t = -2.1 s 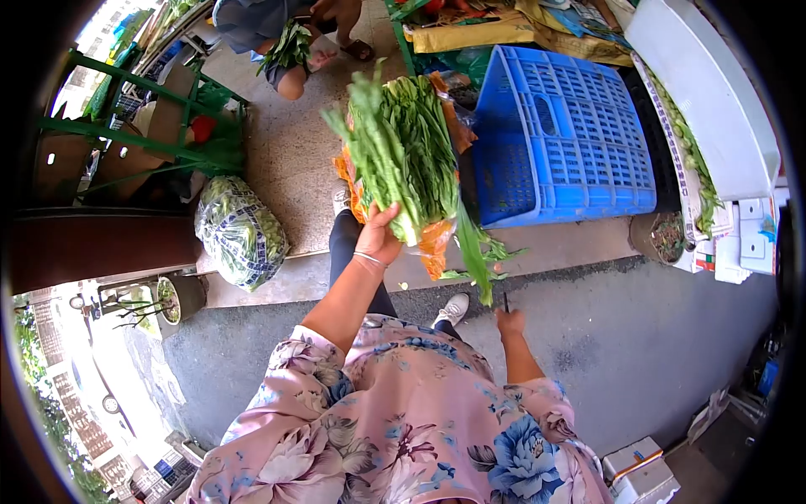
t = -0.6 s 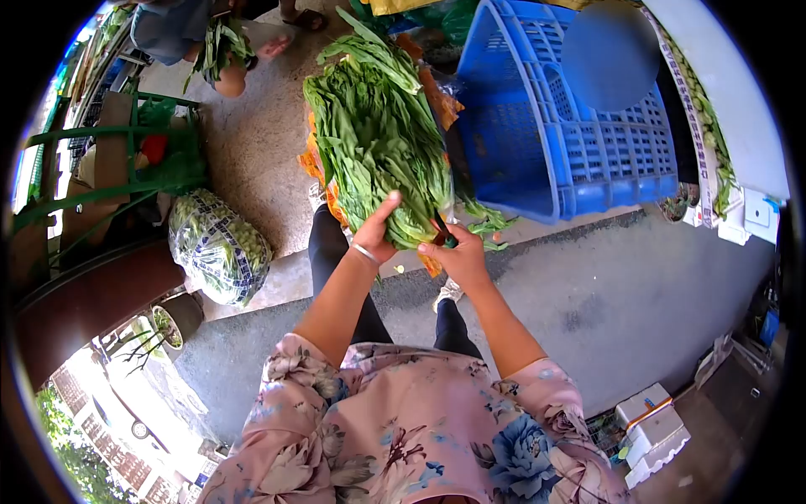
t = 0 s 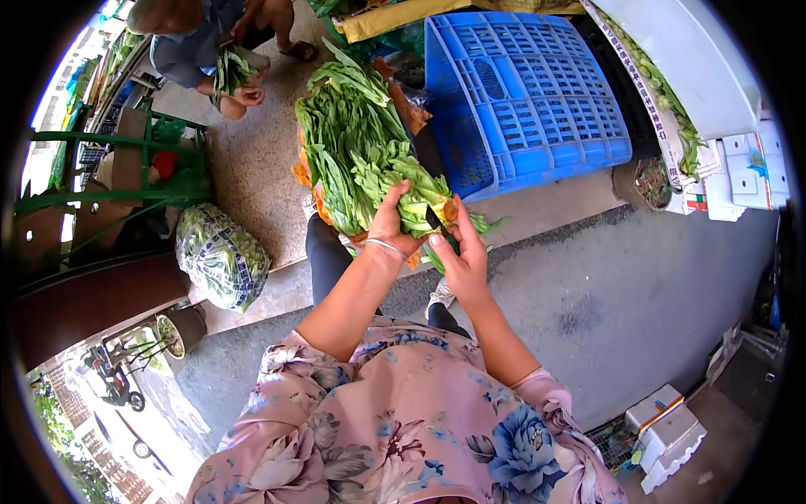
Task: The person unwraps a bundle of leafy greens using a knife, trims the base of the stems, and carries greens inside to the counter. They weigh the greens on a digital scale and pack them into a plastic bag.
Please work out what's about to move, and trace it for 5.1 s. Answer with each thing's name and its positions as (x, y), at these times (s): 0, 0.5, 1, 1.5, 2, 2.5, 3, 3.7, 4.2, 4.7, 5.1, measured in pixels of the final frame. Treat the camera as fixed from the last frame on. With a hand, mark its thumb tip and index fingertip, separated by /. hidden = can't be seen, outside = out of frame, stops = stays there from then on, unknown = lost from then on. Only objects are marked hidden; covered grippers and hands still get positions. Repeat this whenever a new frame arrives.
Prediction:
small green-handled knife: (438, 227) (467, 229) (433, 275) (463, 264) (482, 261) (515, 262) (474, 231) (508, 221) (405, 252) (479, 253) (412, 140)
head of long-leaf lettuce: (403, 189) (414, 221) (406, 226) (413, 234) (407, 227) (390, 212) (350, 174) (344, 205) (334, 199) (316, 142) (321, 84)
left hand: (409, 181)/(425, 178) (416, 216)/(427, 211) (399, 218)/(412, 213) (414, 222)/(425, 221) (389, 212)/(415, 210) (374, 209)/(402, 199) (372, 232)/(392, 192) (309, 228)/(382, 175) (315, 219)/(365, 188) (307, 146)/(346, 141) (342, 84)/(324, 104)
right hand: (438, 233)/(463, 195) (466, 246)/(464, 226) (432, 282)/(442, 236) (451, 265)/(452, 242) (467, 259)/(472, 247) (498, 257)/(506, 242) (443, 240)/(435, 218) (490, 224)/(487, 216) (406, 254)/(410, 241) (461, 256)/(472, 248) (405, 141)/(411, 134)

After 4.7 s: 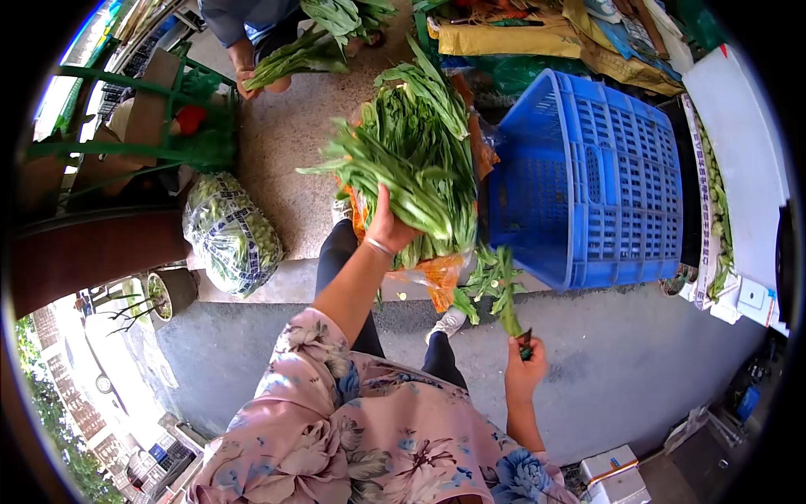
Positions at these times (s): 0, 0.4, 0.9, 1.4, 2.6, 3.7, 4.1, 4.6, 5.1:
small green-handled knife: (525, 345) (487, 197) (463, 144) (425, 284) (539, 350) (543, 345) (573, 368) (531, 366) (552, 347)
head of long-leaf lettuce: (393, 183) (400, 94) (416, 104) stops
head of long-leaf lettuce: hidden hidden hidden (410, 225) (495, 285) (469, 259) (462, 290) (491, 301) (495, 307)
left hand: (378, 180)/(420, 182) (423, 102)/(393, 114) (375, 237)/(366, 234) (398, 242)/(383, 239) (515, 301)/(529, 293) (501, 333)/(513, 313) (483, 323)/(496, 299) (502, 321)/(519, 306) (508, 336)/(525, 309)
right hand: (508, 343)/(520, 338) (479, 196)/(486, 189) (455, 144)/(465, 139) (415, 258)/(416, 261) (539, 363)/(559, 327) (524, 351)/(534, 343) (561, 360)/(562, 351) (529, 378)/(551, 342) (558, 353)/(562, 326)

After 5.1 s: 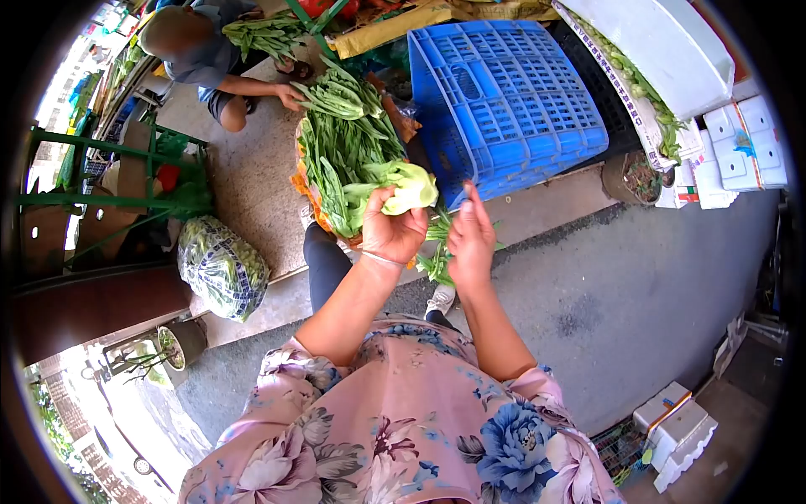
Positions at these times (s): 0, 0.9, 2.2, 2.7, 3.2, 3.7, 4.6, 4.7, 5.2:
small green-handled knife: (463, 204) (437, 221) hidden hidden hidden hidden hidden hidden hidden
head of long-leaf lettuce: (356, 91) hidden (341, 99) (389, 51) (538, 74) stops
head of long-leaf lettuce: (332, 101) hidden (332, 104) (368, 52) (519, 66) (516, 73) stops
head of long-leaf lettuce: (397, 189) (344, 158) (322, 105) (350, 55) (500, 56) (492, 68) stops
left hand: (395, 187)/(407, 168) (384, 210)/(403, 190) (321, 108)/(331, 121) (369, 97)/(377, 91) (514, 97)/(473, 77) (443, 188)/(421, 171) (317, 377)/(317, 373) (299, 379)/(300, 376) (297, 287)/(301, 283)
right hand: (467, 203)/(466, 185) (434, 208)/(422, 216) (336, 98)/(363, 101) (395, 74)/(417, 58) (534, 109)/(550, 114) (513, 310)/(517, 310) (415, 302)/(419, 302) (416, 329)/(415, 326) (436, 404)/(440, 400)

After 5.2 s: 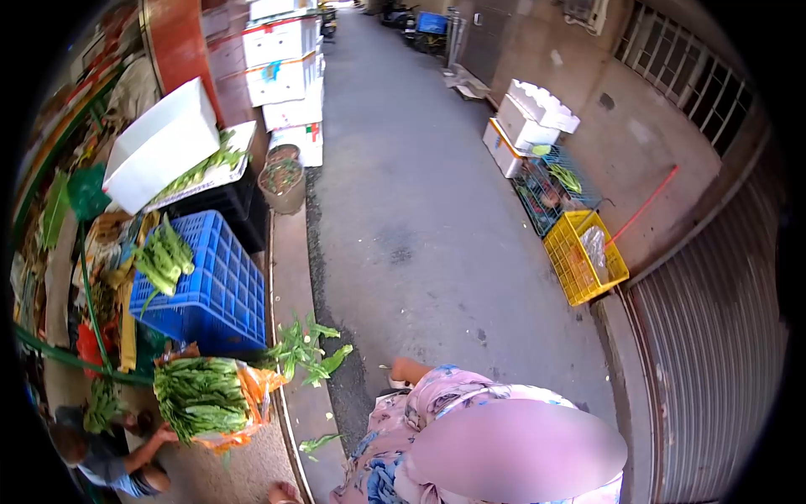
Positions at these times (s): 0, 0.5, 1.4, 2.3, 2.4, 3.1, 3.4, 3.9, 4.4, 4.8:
small green-handled knife: hidden hidden hidden (393, 343) (380, 362) hidden hidden hidden hidden hidden
left hand: (275, 474)/(278, 472) (349, 432)/(352, 434) unknown
right hand: (391, 375)/(394, 373) (423, 352)/(429, 354) unknown

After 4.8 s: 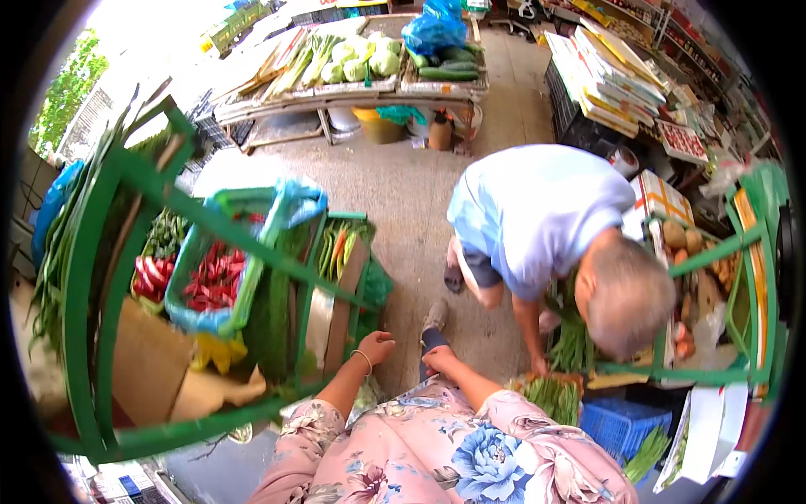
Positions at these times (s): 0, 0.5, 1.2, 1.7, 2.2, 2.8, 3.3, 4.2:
small green-handled knife: hidden hidden hidden hidden (636, 79) (616, 70) (498, 86) (411, 104)
white foam lid with blue tape: (604, 86) (604, 86) (604, 86) (604, 86) (643, 99) (673, 115) (519, 138) (401, 172)
left hand: (393, 343)/(388, 337) (367, 218)/(368, 221) (384, 99)/(383, 103) (524, 58)/(523, 63) (595, 43)/(595, 50) (588, 53)/(589, 59) (574, 80)/(575, 85) (520, 103)/(519, 109)
right hand: (422, 356)/(425, 357) (417, 174)/(419, 176) (523, 111)/(523, 114) (620, 82)/(618, 87) (629, 73)/(631, 79) (619, 72)/(624, 75) (491, 82)/(497, 89) (409, 98)/(398, 103)

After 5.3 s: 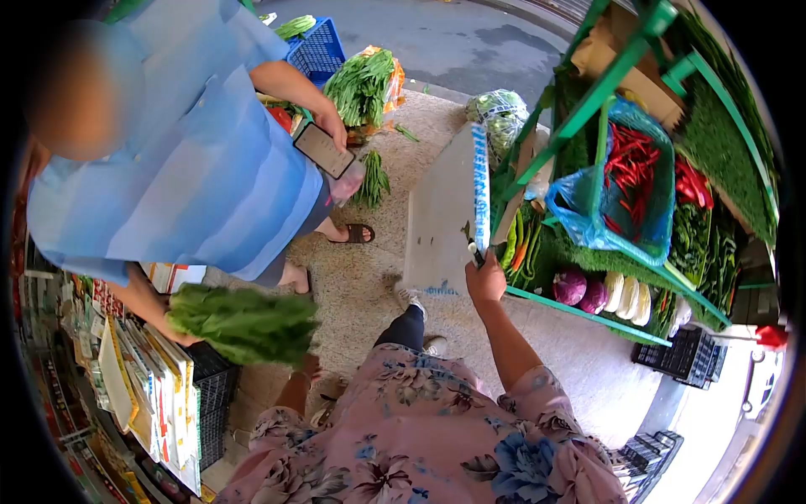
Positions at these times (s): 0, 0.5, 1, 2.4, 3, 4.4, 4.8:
small green-handled knife: (475, 252) (473, 152) (468, 77) hidden (204, 422) outside outside
white foam lid with blue tape: (447, 214) (435, 136) (429, 70) hidden hidden hidden hidden
left hand: (318, 356)/(318, 362) (342, 369)/(344, 372) (356, 290)/(356, 290) (306, 386)/(309, 384) (243, 450)/(248, 448) outside outside
right hand: (471, 263)/(486, 252) (459, 152)/(475, 158) (463, 79)/(474, 81) (257, 259)/(263, 255) (207, 431)/(214, 428) outside outside

